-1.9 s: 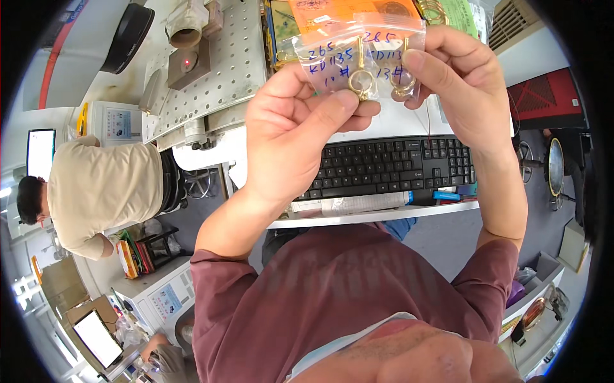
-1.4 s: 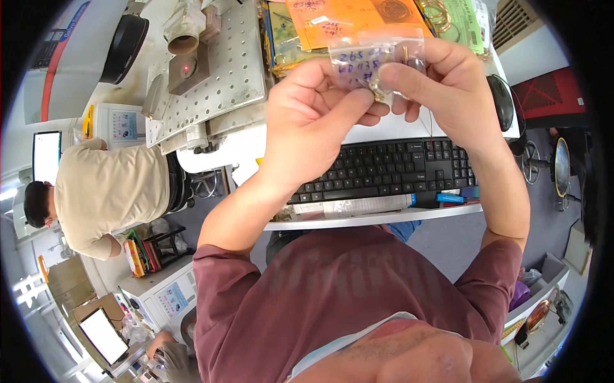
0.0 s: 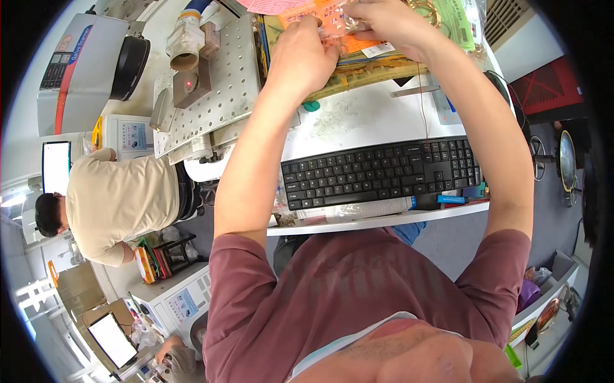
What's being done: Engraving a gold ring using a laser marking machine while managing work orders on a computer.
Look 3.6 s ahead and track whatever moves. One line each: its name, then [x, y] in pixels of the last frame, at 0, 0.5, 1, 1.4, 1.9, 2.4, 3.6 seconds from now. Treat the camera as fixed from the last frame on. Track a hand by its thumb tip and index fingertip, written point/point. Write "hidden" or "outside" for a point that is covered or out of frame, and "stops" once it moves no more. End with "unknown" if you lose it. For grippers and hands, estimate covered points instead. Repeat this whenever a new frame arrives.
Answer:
clear zip bag with blue writing: [338, 21] [344, 26] [369, 23] [394, 80] [381, 85] [359, 81] hidden
clear zip bag with blue writing: hidden hidden hidden [431, 60] [426, 67] [400, 65] [377, 83]
clear zip bag with blue writing: hidden hidden [324, 29] [319, 86] [288, 95] [282, 83] [315, 94]
gold ring with stem: hidden hidden hidden [338, 109] [313, 119] [308, 106] [335, 116]
left hand: [333, 48]/[315, 29] [333, 51]/[316, 37] [339, 45]/[332, 39] [308, 94]/[312, 94] [279, 113]/[279, 103] [260, 98]/[268, 93] [320, 109]/[300, 112]
right hand: [349, 12]/[343, 19] [342, 15]/[331, 19] [382, 6]/[367, 8] [417, 64]/[392, 54] [409, 70]/[380, 49] [393, 64]/[367, 35] [381, 80]/[359, 63]

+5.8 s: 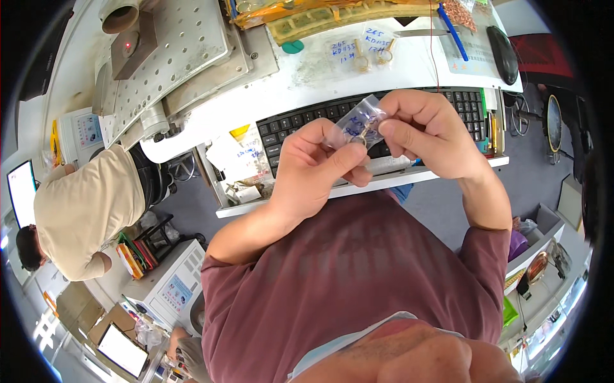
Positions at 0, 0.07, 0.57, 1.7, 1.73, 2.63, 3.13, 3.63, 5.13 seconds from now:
clear zip bag with blue writing: [357, 124] [358, 130] [374, 151] [363, 140] [363, 141] [351, 156] [366, 129] outside outside
gold ring with stem: [359, 142] [361, 145] hidden [363, 153] [363, 154] [405, 123] [426, 107] [430, 80] hidden
left hand: [359, 149]/[350, 148] [360, 152]/[350, 151] [372, 171]/[365, 169] [361, 163]/[350, 166] [362, 164]/[351, 168] [349, 164]/[353, 165] [345, 134]/[350, 147] outside [389, 209]/[421, 175]
right hand: [381, 127]/[377, 132] [381, 131]/[379, 137] [382, 146]/[397, 151] [393, 137]/[382, 132] [392, 135]/[380, 130] [381, 161]/[374, 158] [443, 106]/[442, 108] [453, 84]/[444, 83] [376, 143]/[373, 135]

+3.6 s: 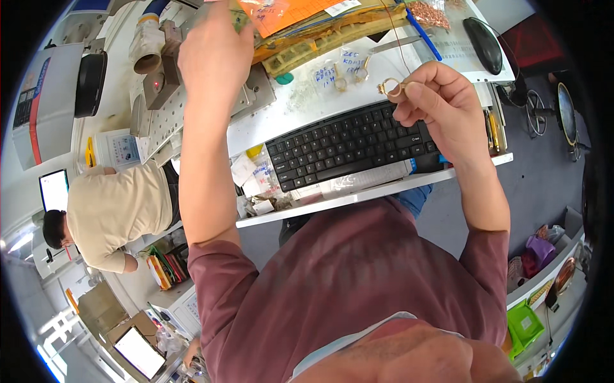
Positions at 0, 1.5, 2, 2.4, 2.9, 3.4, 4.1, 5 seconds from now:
gold ring with stem: [391, 88] hidden [361, 103] [364, 82] hidden hidden hidden [274, 99]
left hand: [250, 20]/outside [356, 205]/[372, 171] [359, 196]/[365, 174] [246, 152]/[229, 143] [173, 157]/[163, 153] [294, 180]/[281, 163] [316, 181]/[301, 144] [149, 134]/[140, 124]
right hand: [413, 86]/[407, 87] [349, 152]/[347, 146] [366, 125]/[362, 118] [369, 95]/[368, 89] [313, 61]/[313, 60] [346, 134]/[346, 131] [344, 156]/[344, 152] [291, 97]/[283, 91]

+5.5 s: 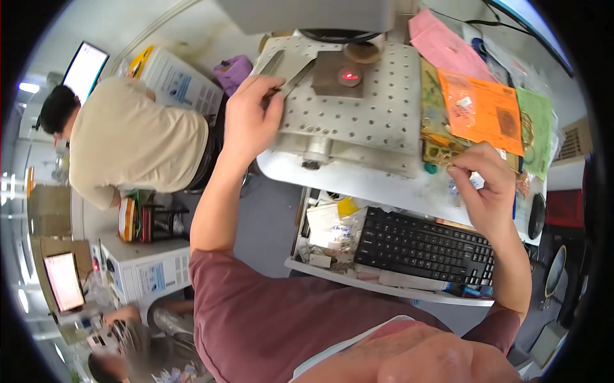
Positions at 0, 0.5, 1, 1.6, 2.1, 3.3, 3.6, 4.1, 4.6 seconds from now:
gold ring with stem: [445, 165] [395, 97] [346, 81] [341, 75] [344, 79] [346, 80] [346, 82] stops
dark metal block with putty: [340, 76] [340, 76] [340, 76] [340, 76] [340, 76] [340, 76] [340, 76] [340, 76] [342, 88]
left hand: [279, 94]/[280, 82] [308, 89]/[302, 63] [337, 95]/[341, 78] [330, 84]/[333, 76] [330, 87]/[335, 80] [335, 92]/[341, 82] [331, 90]/[337, 82] [329, 90]/[337, 84] [307, 119]/[307, 58]
right hand: [452, 171]/[455, 163] [416, 110]/[416, 104] [363, 85]/[372, 87] [370, 78]/[370, 75] [371, 84]/[372, 77] [372, 86]/[373, 80] [373, 88]/[374, 83] [372, 90]/[374, 83] [369, 109]/[385, 100]

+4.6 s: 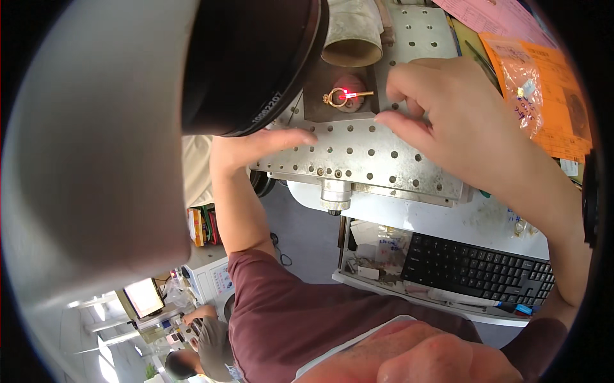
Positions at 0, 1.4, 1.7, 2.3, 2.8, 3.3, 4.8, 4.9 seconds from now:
thin bent metal sheet: hidden [257, 141] [351, 218] [522, 19] outside [507, 24] stops
left hand: [315, 140]/[289, 62] [241, 148]/[238, 151] [313, 211]/[304, 206] [310, 149]/[273, 129] [331, 124]/[297, 54] [344, 137]/[309, 57] [326, 103]/[325, 82] [325, 100]/[323, 80]
right hand: [388, 116]/[407, 99] [397, 179]/[400, 151] [424, 251]/[437, 246] [542, 60]/[548, 64] [501, 23]/[505, 18] [386, 125]/[406, 111] [376, 129]/[386, 100] [376, 130]/[385, 100]

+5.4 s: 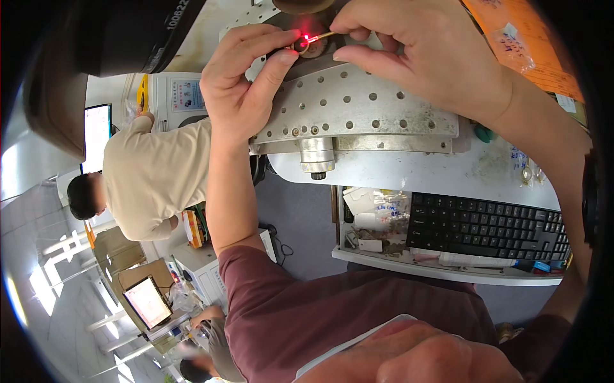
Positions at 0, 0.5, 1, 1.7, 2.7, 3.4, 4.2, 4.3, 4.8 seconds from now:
gold ring with stem: [300, 44] [302, 46] [292, 62] stops
dark metal block with putty: [314, 52] [314, 52] [304, 45] [295, 59] [293, 61] [295, 62] stops
left hand: [295, 53]/[292, 36] [295, 54]/[293, 37] [307, 79]/[270, 15] [299, 98]/[259, 22] [297, 104]/[258, 26] [296, 101]/[259, 28] unknown
right hand: [355, 56]/[356, 31] [356, 60]/[360, 35] [359, 62]/[355, 27] [353, 80]/[364, 57] [349, 84]/[366, 60] [348, 81]/[364, 59] [348, 86]/[366, 61] [347, 86]/[365, 61] [347, 82]/[362, 57]

